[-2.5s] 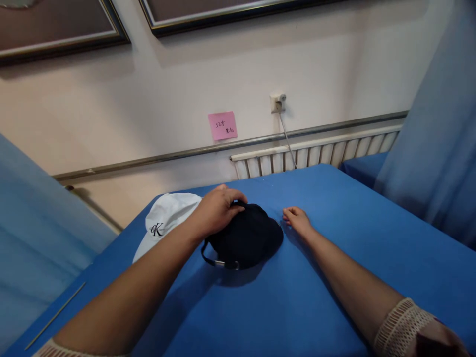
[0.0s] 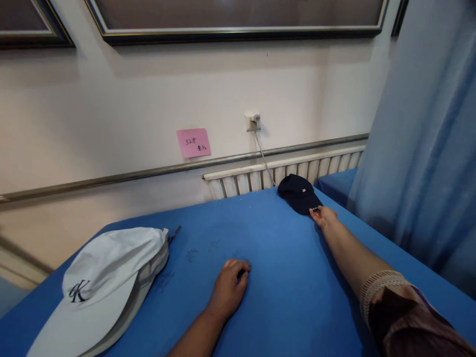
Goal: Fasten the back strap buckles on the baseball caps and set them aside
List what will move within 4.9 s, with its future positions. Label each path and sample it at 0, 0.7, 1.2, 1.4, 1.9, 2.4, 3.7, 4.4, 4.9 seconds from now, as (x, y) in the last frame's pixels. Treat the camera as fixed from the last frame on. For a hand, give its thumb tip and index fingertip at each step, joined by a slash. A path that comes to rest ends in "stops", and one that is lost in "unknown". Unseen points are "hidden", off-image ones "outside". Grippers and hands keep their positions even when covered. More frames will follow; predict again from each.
white CK baseball cap: (97, 283) (97, 283) (97, 283) (100, 296) (95, 299) (99, 282) (221, 255) (220, 261) (214, 263)

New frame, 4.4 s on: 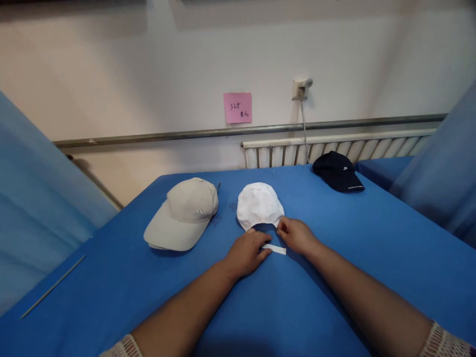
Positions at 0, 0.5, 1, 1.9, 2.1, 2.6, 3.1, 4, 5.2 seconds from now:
left hand: (270, 252)/(275, 243) (270, 244)/(272, 245) (264, 236)/(266, 236) (263, 234)/(265, 238) (264, 234)/(267, 237) (266, 239)/(268, 228) (269, 237)/(266, 236) (264, 232)/(266, 226) (265, 228)/(256, 226)
right hand: (278, 232)/(280, 233) (277, 227)/(280, 228) (276, 225)/(279, 225) (274, 227)/(275, 225) (271, 229)/(273, 228) (273, 226)/(276, 228) (271, 228)/(274, 230) (269, 230)/(268, 225) (268, 228)/(267, 230)

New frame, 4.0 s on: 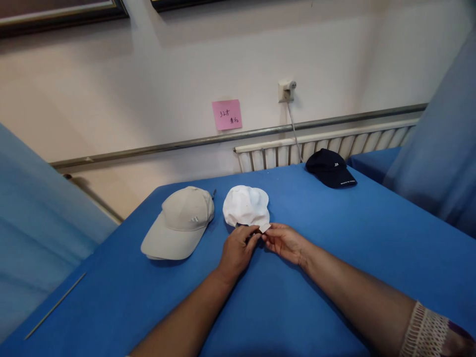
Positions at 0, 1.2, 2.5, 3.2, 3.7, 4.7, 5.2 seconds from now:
left hand: (259, 235)/(261, 230) (259, 232)/(251, 230) (261, 232)/(252, 230) (265, 234)/(256, 232) (264, 233)/(255, 230) (263, 231)/(254, 231) (255, 229)/(251, 225)
right hand: (263, 233)/(262, 229) (261, 231)/(261, 233) (259, 233)/(258, 233) (264, 231)/(261, 231) (263, 231)/(260, 231) (261, 228)/(261, 229) (274, 219)/(274, 222)

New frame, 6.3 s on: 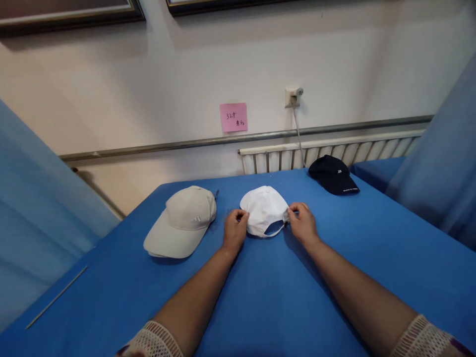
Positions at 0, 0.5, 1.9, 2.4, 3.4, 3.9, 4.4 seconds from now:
white CK baseball cap: (265, 210) (262, 232) (260, 230) (257, 230) (253, 231) (253, 228) (255, 220)
left hand: (247, 214)/(247, 215) (240, 213)/(238, 216) (236, 216)/(237, 216) (231, 212)/(231, 209) (239, 211)/(234, 215) (237, 202)/(230, 203) (233, 197)/(227, 197)
right hand: (290, 210)/(288, 211) (271, 246)/(267, 249) (296, 227)/(299, 230) (285, 222)/(288, 214) (282, 228)/(284, 219) (284, 227)/(283, 221) (282, 222)/(286, 222)

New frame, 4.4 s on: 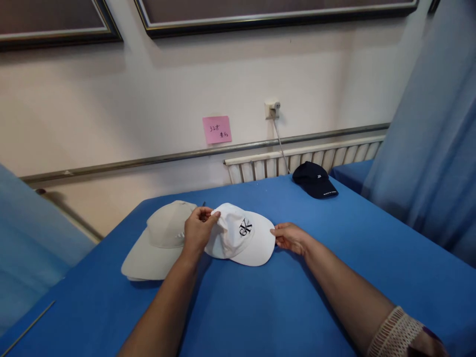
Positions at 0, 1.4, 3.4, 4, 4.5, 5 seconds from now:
white CK baseball cap: (239, 234) (277, 186) (282, 187) stops
beige baseball cap: (160, 238) (160, 238) (170, 234) (189, 227) (238, 222) (244, 226)
left hand: (218, 212)/(212, 212) (255, 251)/(259, 252) (175, 234)/(148, 234) (181, 231)/(169, 225) (236, 253)/(245, 251) (252, 271)/(263, 258)
right hand: (269, 232)/(273, 232) (294, 194)/(292, 196) (258, 241)/(257, 239) (256, 242)/(257, 241) (267, 218)/(268, 218) (266, 226)/(272, 210)

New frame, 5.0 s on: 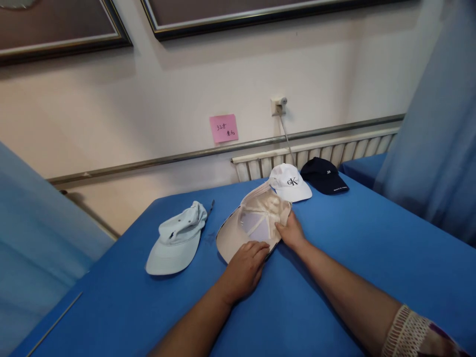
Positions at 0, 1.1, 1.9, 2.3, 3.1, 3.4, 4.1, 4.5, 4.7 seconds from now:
beige baseball cap: (254, 221) (264, 204) (255, 225) (252, 216) stops
left hand: (264, 264)/(274, 252) (237, 220)/(238, 217) (232, 225)/(229, 224) (233, 218)/(227, 213) (246, 269)/(248, 264) (255, 261)/(256, 259) (253, 239)/(255, 242) stops
right hand: (275, 221)/(282, 206) (284, 215)/(279, 206) (287, 225)/(280, 224) (282, 232)/(275, 230) (268, 247)/(263, 240) (269, 246)/(265, 240) (270, 241)/(263, 238) (268, 243)/(264, 243) (268, 238)/(267, 239)

